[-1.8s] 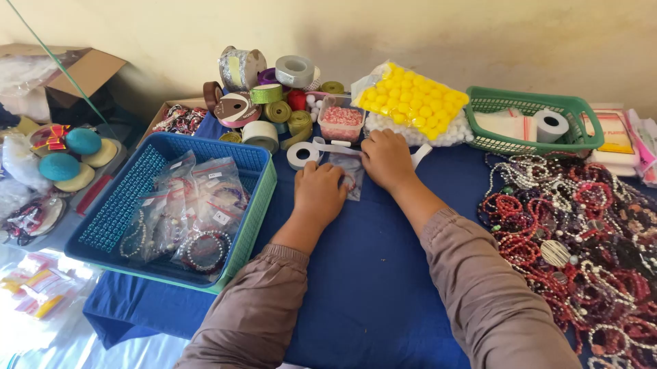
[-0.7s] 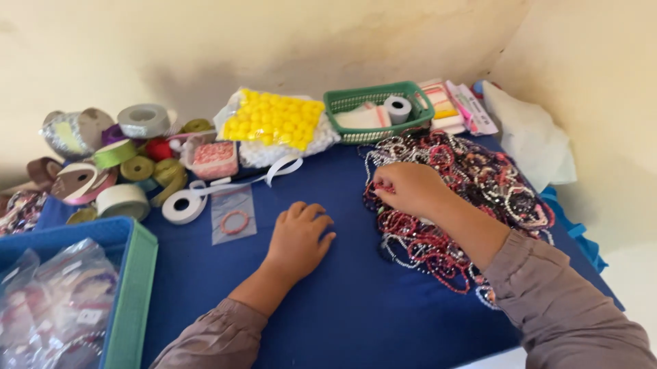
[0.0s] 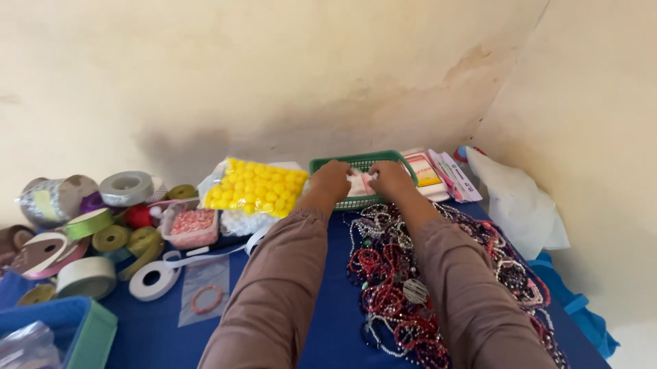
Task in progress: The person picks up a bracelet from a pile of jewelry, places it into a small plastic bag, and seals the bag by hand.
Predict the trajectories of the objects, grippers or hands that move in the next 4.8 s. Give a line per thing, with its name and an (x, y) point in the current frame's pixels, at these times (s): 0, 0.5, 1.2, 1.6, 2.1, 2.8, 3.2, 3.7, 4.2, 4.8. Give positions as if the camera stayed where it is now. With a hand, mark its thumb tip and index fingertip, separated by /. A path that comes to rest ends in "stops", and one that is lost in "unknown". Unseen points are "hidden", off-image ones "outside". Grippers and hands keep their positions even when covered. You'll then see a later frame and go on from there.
small clear zip bag with red seal line: (359, 182) (359, 178) (359, 181) (319, 210) (254, 320) (242, 314) stops
left hand: (346, 183)/(351, 175) (351, 184)/(346, 182) (353, 172)/(351, 170) (324, 186)/(321, 184) (245, 300)/(243, 294) (257, 318)/(250, 296) (258, 323)/(255, 289) (251, 310)/(249, 290) (250, 310)/(248, 293) (245, 310)/(243, 296)
right hand: (370, 184)/(372, 174) (365, 177)/(364, 169) (365, 168)/(365, 159) (343, 188)/(338, 180) (280, 290)/(275, 282) (273, 304)/(270, 288) (267, 309)/(272, 296) (266, 306)/(270, 299) (265, 305)/(261, 302) (265, 311)/(260, 304)

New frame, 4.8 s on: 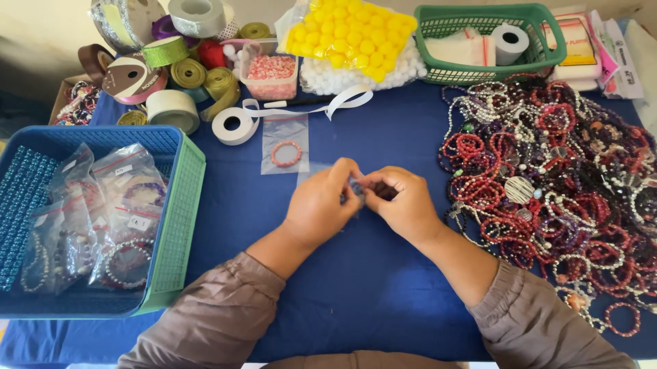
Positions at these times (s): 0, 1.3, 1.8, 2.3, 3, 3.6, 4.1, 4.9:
small clear zip bag with red seal line: (343, 189) (354, 194) (346, 185) (349, 183) (344, 213) (359, 230) (355, 215) (356, 183)
left hand: (352, 188)/(354, 174) (372, 219)/(363, 165) (359, 204)/(351, 162) (364, 204)/(359, 149) (344, 188)/(347, 188) (361, 188)/(366, 200) (356, 187)/(356, 188) (354, 200)/(365, 160)
right hand: (365, 192)/(361, 184) (375, 188)/(366, 189) (360, 202)/(360, 193) (364, 189)/(366, 183) (368, 194)/(360, 192) (386, 187)/(379, 185) (382, 182)/(380, 189) (370, 184)/(375, 180)

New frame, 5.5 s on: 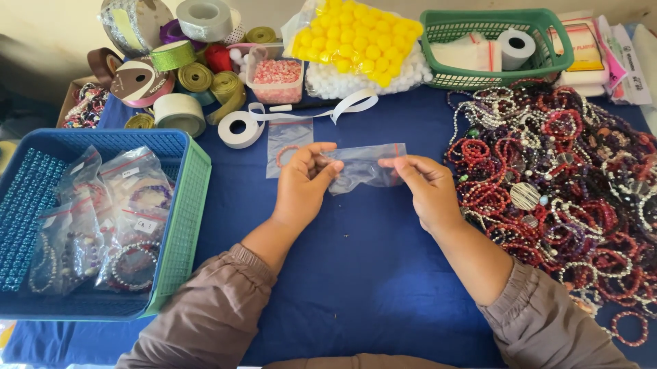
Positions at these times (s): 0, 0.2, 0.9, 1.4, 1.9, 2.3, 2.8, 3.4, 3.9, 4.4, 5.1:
small clear zip bag with red seal line: (363, 167) (365, 170) (357, 146) (355, 151) (374, 164) (367, 162) (366, 166) (361, 167) (357, 164) (353, 157) (361, 158)
left hand: (339, 166)/(334, 148) (334, 160)/(341, 157) (363, 188)/(351, 160) (349, 184)/(350, 172) (365, 193)/(355, 189) (365, 192)/(363, 188) (364, 195)/(375, 180) (347, 188)/(354, 173) (358, 192)/(365, 177) (361, 199)/(362, 177) (410, 210)/(417, 185)
right hand: (399, 163)/(387, 161) (396, 168)/(385, 168) (390, 180)/(380, 148) (372, 197)/(362, 168) (361, 207)/(381, 169) (373, 194)/(381, 166) (372, 196)/(380, 186) (370, 195)/(382, 182) (377, 195)/(363, 185) (374, 199)/(368, 190) (424, 202)/(426, 195)

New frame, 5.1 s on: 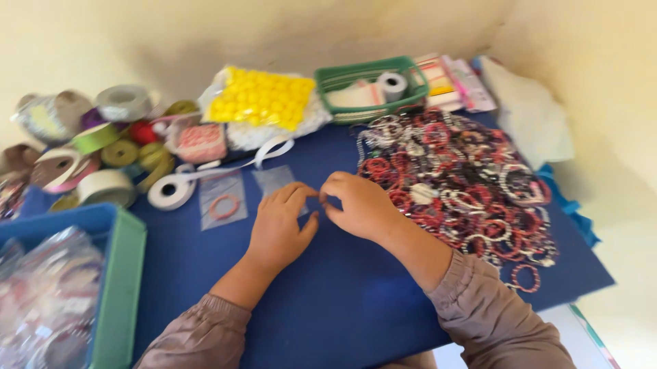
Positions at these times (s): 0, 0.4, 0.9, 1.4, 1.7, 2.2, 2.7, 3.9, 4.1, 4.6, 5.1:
black beaded bracelet: hidden hidden hidden (459, 127) (465, 122) (423, 142) (305, 196) (272, 204) (272, 199) (271, 196) (289, 186)
left hand: (314, 217)/(313, 195) (382, 198)/(383, 190) (437, 149)/(438, 144) (449, 130)/(451, 125) (456, 123)/(453, 119) (418, 134)/(413, 138) (301, 186)/(302, 189) (261, 199)/(261, 196) (262, 200)/(261, 192) (267, 210)/(260, 185) (249, 216)/(273, 193)
right hand: (327, 208)/(326, 202) (401, 179)/(406, 175) (463, 143)/(466, 139) (463, 132)/(466, 131) (474, 124)/(474, 120) (435, 131)/(428, 133) (316, 189)/(314, 184) (288, 196)/(284, 191) (291, 190)/(284, 186) (289, 189)/(284, 182) (302, 176)/(299, 171)

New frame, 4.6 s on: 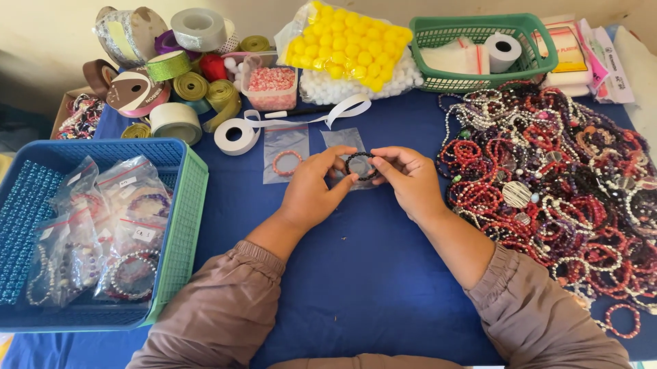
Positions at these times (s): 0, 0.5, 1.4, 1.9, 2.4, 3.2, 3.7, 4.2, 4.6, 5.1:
small clear zip bag with red seal line: (347, 152) (350, 160) (352, 174) (350, 179) (348, 183) (348, 185) (348, 183) (345, 177) (345, 177) (351, 180)
black beaded bracelet: (361, 166) (379, 157) (379, 161) (379, 161) (379, 161) (379, 161) (379, 161) (384, 164) (380, 163) (368, 177)
left hand: (354, 180)/(353, 152) (331, 182)/(362, 162) (346, 181)/(353, 166) (363, 210)/(360, 156) (360, 212)/(355, 154) (362, 217)/(358, 163) (359, 203)/(354, 167) (358, 203)/(347, 153) (358, 203)/(347, 151) (366, 204)/(355, 154)
right hand: (377, 160)/(372, 152) (394, 149)/(391, 142) (371, 179)/(369, 169) (371, 179)/(368, 175) (371, 183)/(365, 178) (368, 186)/(363, 182) (367, 184)/(362, 168) (392, 164)/(400, 156) (392, 153)/(394, 154) (376, 166)/(381, 165)

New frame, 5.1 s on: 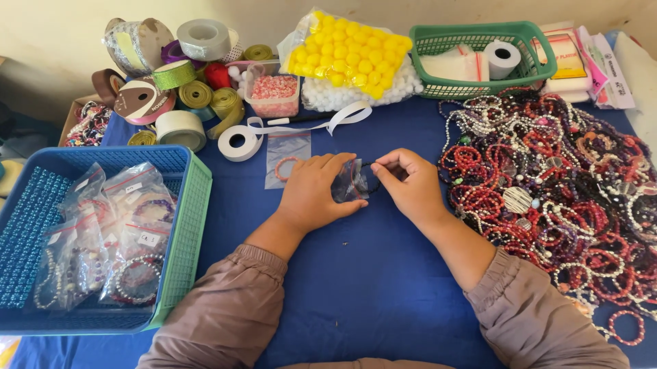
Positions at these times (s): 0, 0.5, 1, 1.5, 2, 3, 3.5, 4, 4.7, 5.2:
small clear zip bag with red seal line: (349, 181) (348, 181) (347, 181) (346, 181) (349, 189) (349, 187) (353, 205) (347, 208) (358, 218) (357, 216)
black beaded bracelet: (365, 178) (353, 183) (346, 186) (342, 189) (351, 193) (350, 198) (354, 219) (351, 220) (361, 224) (360, 221)
left hand: (364, 206)/(353, 156) (364, 203)/(352, 157) (364, 202)/(352, 158) (358, 199)/(353, 159) (349, 177)/(346, 150) (343, 176)/(341, 168) (354, 177)/(358, 172) (352, 177)/(353, 174) (356, 187)/(353, 186) (355, 186)/(351, 185)
right hand: (374, 167)/(378, 166) (370, 173)/(370, 172) (363, 182)/(362, 177) (355, 197)/(351, 186) (373, 172)/(364, 169) (381, 163)/(381, 152) (373, 172)/(372, 175) (368, 177)/(368, 179) (363, 184)/(365, 184) (364, 183)/(365, 181)

